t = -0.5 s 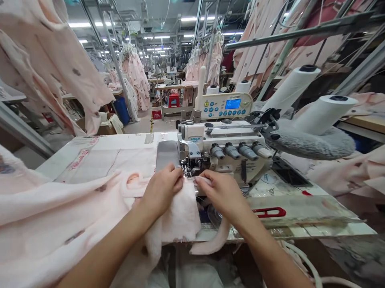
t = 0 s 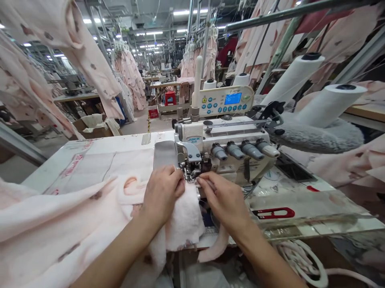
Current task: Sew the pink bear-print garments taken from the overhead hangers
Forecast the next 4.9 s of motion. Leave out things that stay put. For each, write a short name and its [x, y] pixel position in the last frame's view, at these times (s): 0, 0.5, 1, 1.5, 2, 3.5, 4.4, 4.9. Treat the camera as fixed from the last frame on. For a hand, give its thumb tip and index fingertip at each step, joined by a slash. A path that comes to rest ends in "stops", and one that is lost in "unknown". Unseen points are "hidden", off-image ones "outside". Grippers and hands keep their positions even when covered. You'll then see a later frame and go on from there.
pink bear-print fleece garment: [102, 224] [99, 222] [103, 222] [103, 224] [98, 223] [100, 208] [66, 223] [38, 237]
left hand: [180, 178]/[180, 184] [179, 180]/[180, 182] [182, 179]/[180, 182] [184, 236]/[196, 222] [189, 250]/[199, 237] [163, 141]/[161, 139] unknown
right hand: [203, 178]/[200, 182] [206, 204]/[201, 202] [200, 201]/[199, 217] [200, 234]/[195, 230] [205, 246]/[206, 260] [202, 212]/[196, 208] unknown

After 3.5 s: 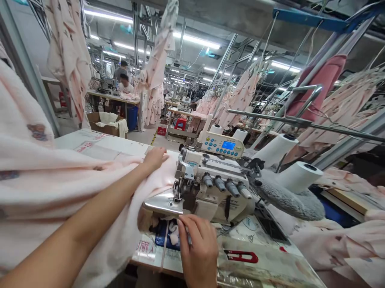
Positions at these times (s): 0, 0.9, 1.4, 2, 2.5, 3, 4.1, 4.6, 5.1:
pink bear-print fleece garment: [84, 196] [52, 197] [26, 198] [26, 198] [26, 198] [26, 198] hidden hidden hidden
pink bear-print fleece garment: hidden hidden hidden outside outside outside [69, 207] [100, 205] [116, 200]

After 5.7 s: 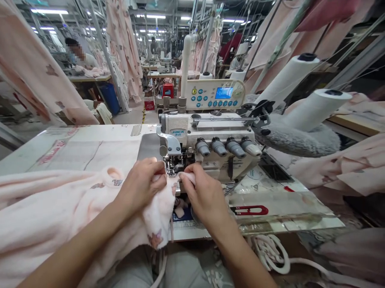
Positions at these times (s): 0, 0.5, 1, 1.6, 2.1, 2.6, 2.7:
pink bear-print fleece garment: [90, 212] [61, 223] [68, 222] [69, 224] [67, 232] [69, 225] [70, 226]
left hand: [161, 175]/[162, 181] [156, 173]/[159, 177] [161, 176]/[157, 180] [156, 224]/[170, 210] [161, 241]/[172, 235] [157, 237]/[169, 222] [151, 227]/[168, 207]
right hand: [184, 173]/[184, 174] [177, 206]/[176, 202] [177, 199]/[178, 215] [171, 225]/[166, 222] [174, 232]/[166, 240] [188, 230]/[178, 228] [187, 226]/[178, 224]

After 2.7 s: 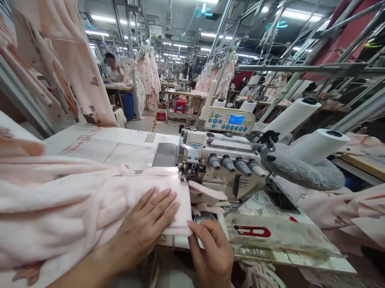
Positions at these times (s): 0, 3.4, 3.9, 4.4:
pink bear-print fleece garment: [93, 208] outside stops

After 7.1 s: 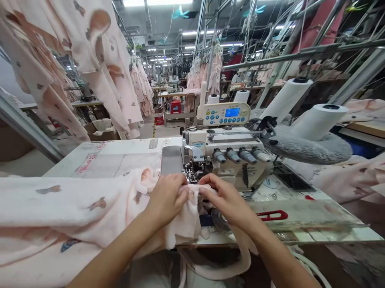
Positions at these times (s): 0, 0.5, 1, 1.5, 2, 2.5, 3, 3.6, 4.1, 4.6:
pink bear-print fleece garment: [102, 216] [108, 215] [109, 208] [106, 204] [117, 202] [114, 206] [109, 212] [105, 208] [105, 208] [95, 205]
left hand: [185, 187]/[185, 189] [184, 180]/[184, 184] [185, 177]/[186, 182] [186, 177]/[185, 180] [186, 175]/[184, 178] [191, 195]/[200, 184] [195, 217]/[201, 212] [196, 219]/[202, 216] [181, 167]/[178, 165] [175, 149]/[174, 146]
right hand: [200, 187]/[199, 188] [203, 180]/[202, 183] [206, 179]/[202, 181] [194, 200]/[192, 208] [201, 197]/[206, 211] [200, 195]/[200, 207] [200, 219]/[198, 222] [210, 219]/[203, 213] [206, 209]/[201, 204] [206, 205]/[206, 196]

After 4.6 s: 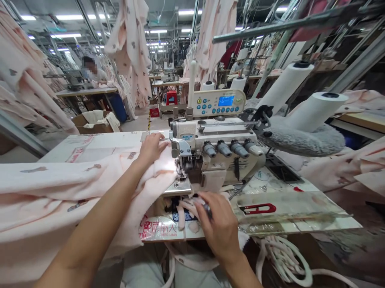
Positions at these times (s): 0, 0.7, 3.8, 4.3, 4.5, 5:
pink bear-print fleece garment: [84, 200] [52, 231] hidden hidden hidden hidden
left hand: [165, 142]/[164, 139] [157, 205]/[150, 215] unknown
right hand: [193, 201]/[194, 191] [188, 219]/[180, 211] unknown

